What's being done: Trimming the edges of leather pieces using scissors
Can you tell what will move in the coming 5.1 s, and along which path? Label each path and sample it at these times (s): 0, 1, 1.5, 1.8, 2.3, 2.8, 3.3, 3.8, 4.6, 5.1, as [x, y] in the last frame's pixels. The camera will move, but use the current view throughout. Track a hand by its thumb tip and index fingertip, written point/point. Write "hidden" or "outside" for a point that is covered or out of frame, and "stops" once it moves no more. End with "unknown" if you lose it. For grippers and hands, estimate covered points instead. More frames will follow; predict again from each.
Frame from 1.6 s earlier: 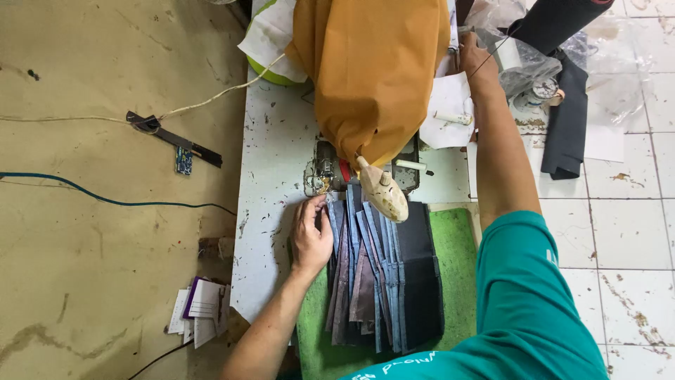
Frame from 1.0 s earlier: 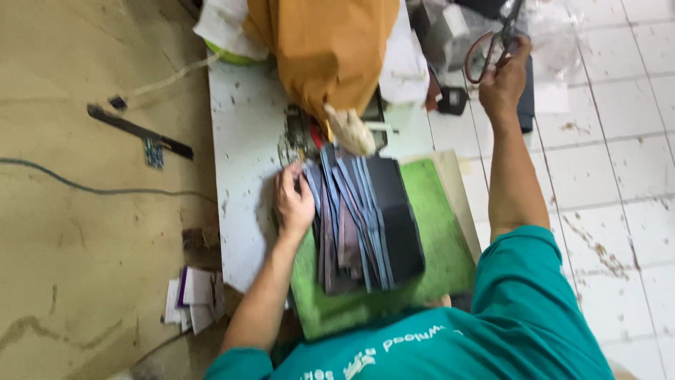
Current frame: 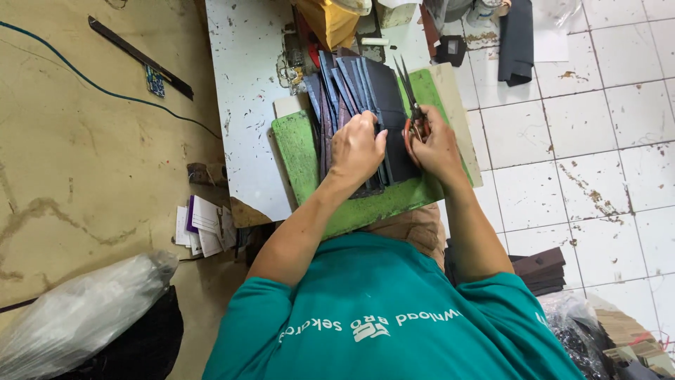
scissors with orange-brown handles: [416, 111] [347, 149] [353, 156] [353, 146] [353, 139] [365, 200] [363, 208] [357, 208] [355, 205] [373, 202]
dark leather piece with blue-grey edges: [392, 118] [348, 130] [346, 131] [346, 131] [345, 132] [348, 136] stops
left hand: [385, 135]/[375, 125] [340, 169]/[338, 162] [343, 167]/[342, 161] [340, 159]/[344, 160] [337, 157]/[342, 158] [325, 154]/[331, 155] [326, 158]/[332, 158] [327, 160]/[334, 159] [328, 159]/[334, 159] [326, 164]/[332, 164]
right hand: [404, 135]/[411, 114] [335, 168]/[348, 143] [342, 159]/[351, 149] [343, 155]/[349, 144] [344, 151]/[348, 136] [382, 196]/[354, 215] [380, 201]/[353, 221] [376, 201]/[346, 219] [372, 200]/[345, 215] [388, 197]/[362, 214]

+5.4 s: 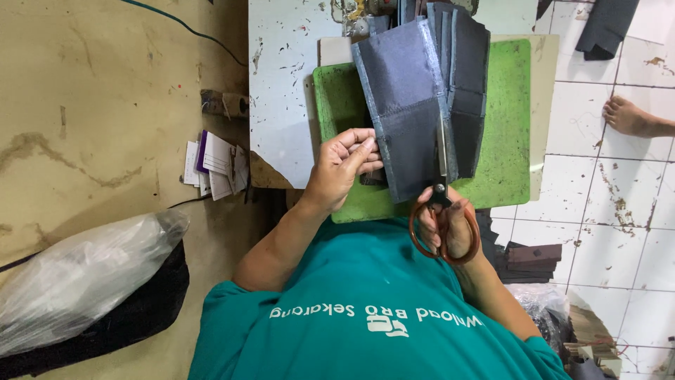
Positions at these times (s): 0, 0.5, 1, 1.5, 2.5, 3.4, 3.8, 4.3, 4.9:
scissors with orange-brown handles: [441, 189] [434, 136] [401, 122] [401, 129] [401, 133] [395, 141] [394, 141] [394, 145] [397, 138]
dark leather piece with blue-grey edges: [407, 107] [404, 115] [409, 120] [405, 125] stops
left hand: [371, 139]/[379, 133] [380, 132]/[378, 120] [385, 147]/[385, 133] [375, 134]/[382, 137] [377, 141]/[383, 138] stops
right hand: [467, 196]/[421, 193] [408, 150]/[421, 136] [383, 135]/[398, 116] [383, 143]/[395, 127] [383, 147]/[395, 128] [389, 151]/[389, 129] [406, 161]/[389, 132] [408, 164]/[390, 137] [388, 149]/[388, 129]

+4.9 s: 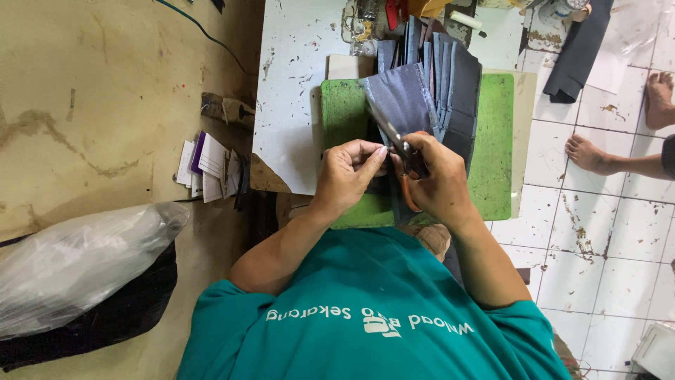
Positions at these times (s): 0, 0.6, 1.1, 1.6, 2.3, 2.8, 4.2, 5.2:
scissors with orange-brown handles: [403, 148] [411, 148] [409, 146] [417, 141] [413, 143] [410, 149] [410, 207] [393, 200]
right hand: [393, 159]/[396, 139] [394, 157]/[405, 143] [399, 157]/[406, 144] [405, 155]/[411, 141] [403, 155]/[407, 139] [398, 154]/[409, 141] [439, 206]/[390, 212] [418, 197]/[377, 205]

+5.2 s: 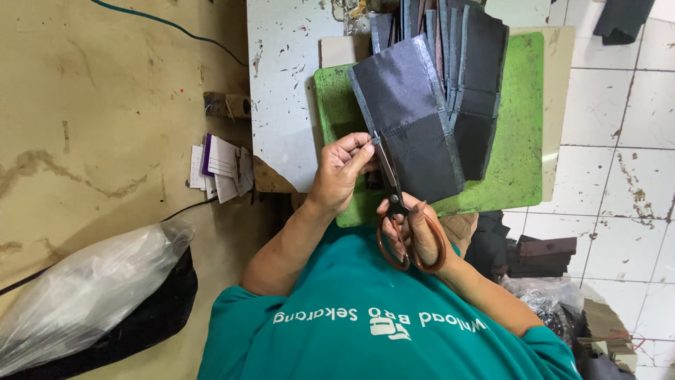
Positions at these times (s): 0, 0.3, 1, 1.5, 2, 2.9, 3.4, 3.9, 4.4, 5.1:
scissors with orange-brown handles: [395, 199] [396, 199] [423, 218] [416, 222] [435, 219] [469, 219] [562, 169] [507, 112] [510, 124] [447, 131]
dark leather piece with blue-grey edges: [408, 123] [408, 123] [401, 126] [400, 128] [368, 107] [323, 14] stops
dark leather piece with blue-grey edges: [480, 95] [480, 95] [480, 95] [480, 95] [480, 95] [480, 95] [480, 95] [471, 96] [467, 99] [406, 104]
left hand: [377, 144]/[382, 140] [374, 144]/[380, 141] [372, 156]/[373, 145] [366, 151]/[372, 146] [342, 110]/[340, 92] [462, 133]/[468, 131] [517, 96]/[537, 75] [472, 67]/[458, 23] [454, 95]/[456, 76] [386, 147]/[385, 135]
right hand: [421, 197]/[380, 204] [414, 201]/[380, 205] [458, 219]/[405, 226] [451, 221]/[397, 230] [476, 222]/[414, 227] [501, 230]/[440, 220] [540, 173]/[529, 169] [491, 115]/[507, 104] [483, 127]/[501, 114] [425, 140]/[449, 123]

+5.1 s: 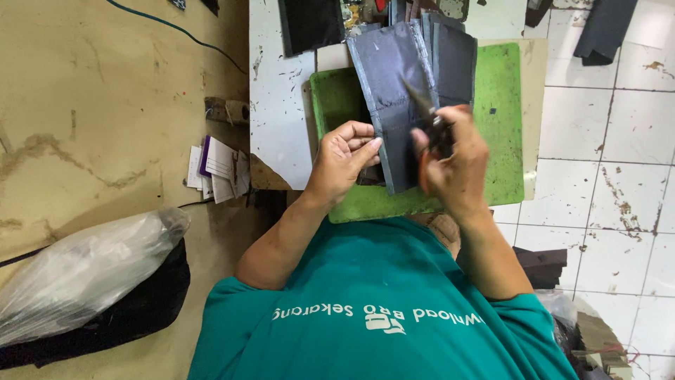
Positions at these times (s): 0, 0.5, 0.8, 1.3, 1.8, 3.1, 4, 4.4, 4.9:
scissors with orange-brown handles: [433, 123] [405, 140] [398, 144] [406, 133] [424, 177] [397, 201] [397, 199] [400, 200] [443, 169]
dark leather piece with blue-grey edges: [398, 106] [402, 111] [402, 112] [401, 111] [402, 111] [408, 112] [410, 113] [405, 112] [403, 112]
left hand: [378, 141]/[378, 131] [385, 150]/[386, 139] [389, 150]/[392, 140] [386, 141]/[389, 139] [377, 133]/[381, 134] [375, 136]/[381, 138] [380, 139]/[381, 141] [375, 134]/[380, 140] [377, 128]/[376, 120]
right hand: [413, 133]/[435, 116] [386, 145]/[402, 133] [388, 147]/[395, 134] [392, 141]/[399, 129] [416, 183]/[406, 198] [421, 199]/[379, 208] [416, 198]/[380, 205] [417, 202]/[386, 212] [420, 182]/[420, 174]

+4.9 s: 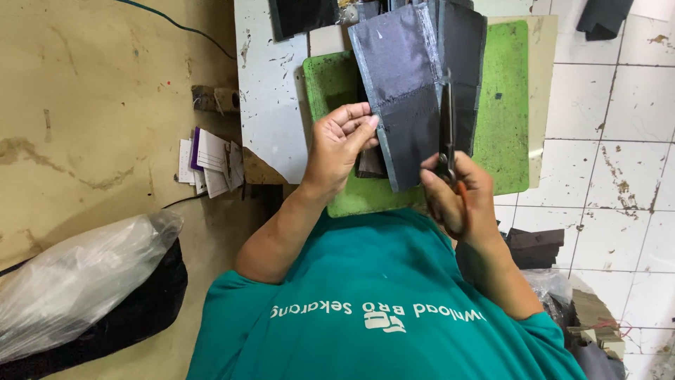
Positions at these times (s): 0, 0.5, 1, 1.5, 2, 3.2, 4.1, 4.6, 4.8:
scissors with orange-brown handles: [446, 160] [386, 106] [388, 111] [390, 109] [388, 113] [386, 187] [412, 163] [428, 114] [448, 116]
dark leather piece with blue-grey edges: [402, 97] [401, 104] [393, 106] [392, 109] [392, 109] [395, 108] [387, 108] stops
left hand: [375, 117]/[373, 108] [375, 131]/[376, 118] [373, 118]/[379, 118] [371, 120]/[376, 125] [371, 128]/[372, 128] [362, 127]/[369, 127] [351, 125]/[362, 124] [335, 120]/[359, 129] [359, 131]/[361, 127]
right hand: [422, 174]/[422, 165] [373, 118]/[387, 95] [375, 124]/[384, 108] [379, 122]/[383, 106] [381, 128]/[381, 112] [402, 181]/[375, 197] [390, 166]/[406, 150] [398, 125]/[411, 109] [422, 119]/[437, 105]

